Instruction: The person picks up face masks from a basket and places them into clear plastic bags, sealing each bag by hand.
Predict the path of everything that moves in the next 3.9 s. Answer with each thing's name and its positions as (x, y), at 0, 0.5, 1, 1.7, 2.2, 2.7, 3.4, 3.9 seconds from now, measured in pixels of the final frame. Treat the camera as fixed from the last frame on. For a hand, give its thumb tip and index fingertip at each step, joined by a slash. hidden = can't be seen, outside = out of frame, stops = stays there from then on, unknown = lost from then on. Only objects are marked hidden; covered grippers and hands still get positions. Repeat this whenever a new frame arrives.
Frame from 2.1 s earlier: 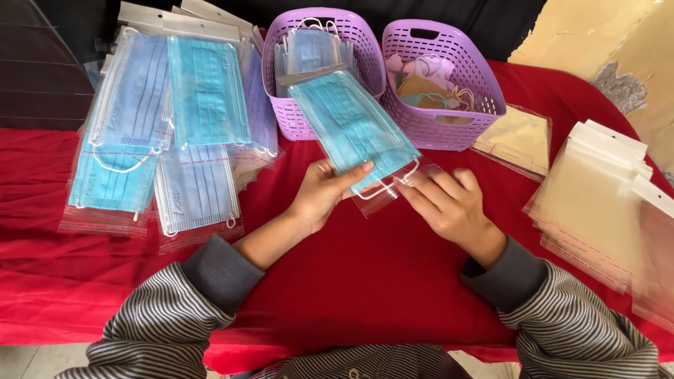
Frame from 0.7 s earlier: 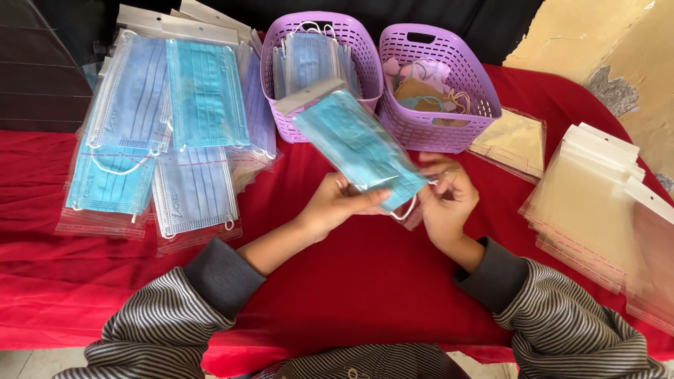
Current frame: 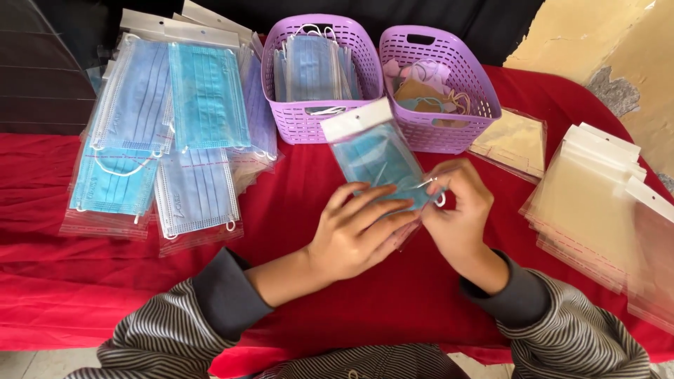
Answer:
teal face mask in clear bag: (377, 163) (380, 181) (380, 176) (370, 175) (359, 172) (364, 174) (363, 174) (365, 186)
left hand: (411, 230)/(417, 218) (400, 212)/(402, 190) (377, 196)/(393, 191) (380, 201)/(395, 183) (377, 198)/(392, 185) (394, 221)/(388, 180) (354, 211)/(369, 197) (366, 250)/(364, 227)
right hand: (412, 183)/(433, 195) (420, 184)/(424, 194) (401, 189)/(403, 195) (399, 187)/(402, 195) (390, 183)/(399, 192) (402, 193)/(405, 201) (383, 215)/(387, 217) (392, 243)/(384, 219)

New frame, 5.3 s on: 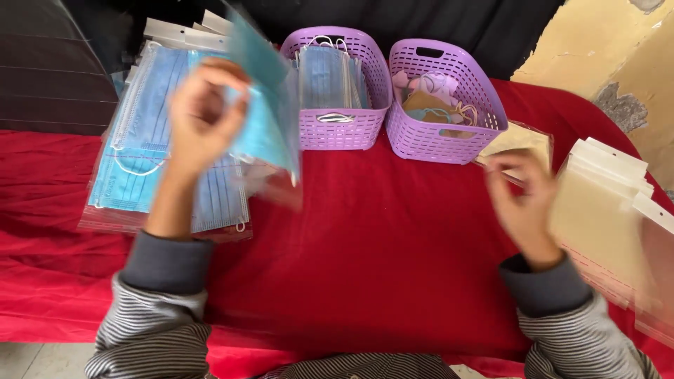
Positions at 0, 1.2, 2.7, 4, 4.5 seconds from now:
teal face mask in clear bag: (261, 105) (176, 79) stops
empty clear plastic bag: hidden (461, 177) (375, 184) (374, 184) (376, 190)
light blue face mask: (323, 76) (323, 76) (323, 76) (447, 101) (498, 146)
left hand: (244, 94)/(243, 90) (328, 145)/(335, 139) (375, 182)/(370, 183) (369, 191)/(371, 180) (367, 194)/(371, 179)
right hand: (494, 165)/(491, 164) (473, 165)/(460, 170) (372, 88)/(370, 79) (458, 125)/(451, 123) (513, 129)/(529, 103)

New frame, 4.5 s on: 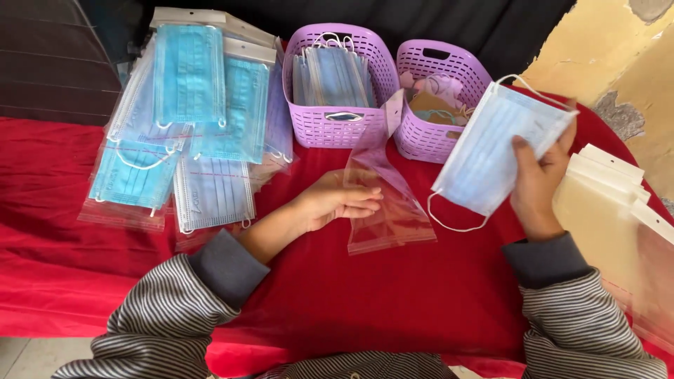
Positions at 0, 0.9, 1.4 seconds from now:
empty clear plastic bag: (383, 189) (347, 142) (338, 127)
light blue face mask: (502, 149) (446, 200) (442, 208)
left hand: (375, 193)/(378, 178) (330, 136)/(324, 113) (339, 143)/(325, 118)
right hand: (517, 134)/(533, 109) (449, 174)/(459, 158) (451, 187)/(456, 172)

